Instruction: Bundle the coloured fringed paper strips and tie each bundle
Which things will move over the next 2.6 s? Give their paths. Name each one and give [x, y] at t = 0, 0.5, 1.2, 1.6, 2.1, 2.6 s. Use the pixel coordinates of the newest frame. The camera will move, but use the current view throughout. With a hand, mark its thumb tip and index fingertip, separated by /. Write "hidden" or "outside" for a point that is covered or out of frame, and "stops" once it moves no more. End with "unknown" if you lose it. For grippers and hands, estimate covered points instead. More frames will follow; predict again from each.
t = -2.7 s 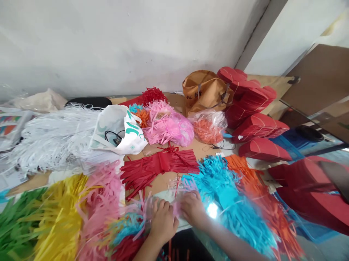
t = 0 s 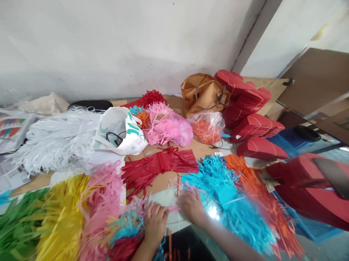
right hand: [181, 207]/[179, 206] [186, 206]/[187, 206] [183, 209]/[180, 208] [180, 205]/[179, 205] [185, 202]/[186, 205] [183, 202]/[184, 200]

